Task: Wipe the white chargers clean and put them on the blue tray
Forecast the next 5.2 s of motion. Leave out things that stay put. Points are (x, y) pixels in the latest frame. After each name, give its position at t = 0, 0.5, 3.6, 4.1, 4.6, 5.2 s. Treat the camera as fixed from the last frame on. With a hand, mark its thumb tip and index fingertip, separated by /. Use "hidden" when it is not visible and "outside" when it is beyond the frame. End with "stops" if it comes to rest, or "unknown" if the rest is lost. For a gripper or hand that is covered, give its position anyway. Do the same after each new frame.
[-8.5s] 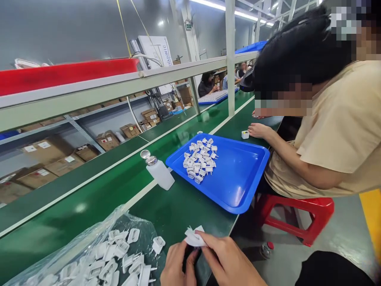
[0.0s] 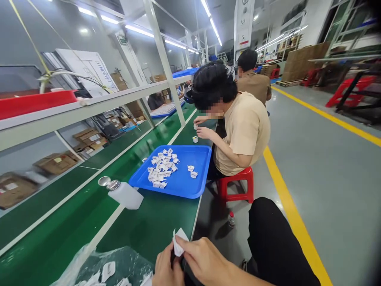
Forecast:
white wiping cloth: (181, 241) (178, 241) (182, 254) (184, 253) (187, 264) (188, 244)
white charger: (175, 245) (174, 243) (184, 271) (185, 276) (189, 284) (196, 257)
left hand: (171, 252)/(174, 242) (172, 251)/(176, 243) (182, 281)/(173, 280) outside outside (193, 275)/(182, 268)
right hand: (185, 252)/(172, 244) (185, 250)/(172, 244) (189, 254)/(182, 270) (205, 268)/(187, 247) (190, 264)/(178, 268) (191, 249)/(184, 257)

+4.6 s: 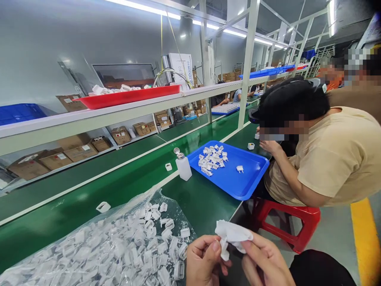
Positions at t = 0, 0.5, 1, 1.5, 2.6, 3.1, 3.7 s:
white wiping cloth: (233, 234) (235, 221) (240, 223) (245, 225) (234, 236) (211, 216) (229, 215)
white charger: (224, 249) (232, 239) (233, 241) (227, 227) (231, 172) stops
white charger: (185, 233) (185, 233) (185, 233) (185, 233) (185, 233) (194, 229) (203, 224)
left hand: (218, 239)/(222, 243) (236, 244)/(227, 233) (234, 243)/(230, 237) (231, 231)/(225, 225) (180, 234)/(185, 220) (191, 228)/(192, 233) (203, 229)/(201, 224)
right hand: (239, 234)/(222, 232) (241, 226)/(227, 229) unknown

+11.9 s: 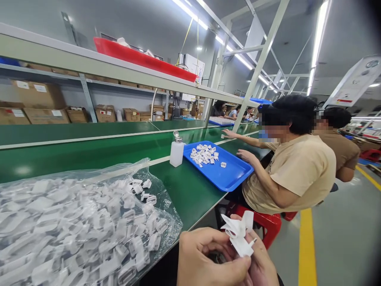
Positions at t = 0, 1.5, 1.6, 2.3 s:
white charger: (243, 247) (202, 228) (202, 227) (207, 232)
left hand: (242, 260)/(242, 250) (196, 235)/(200, 225) (199, 234)/(202, 227) (201, 241)/(206, 228)

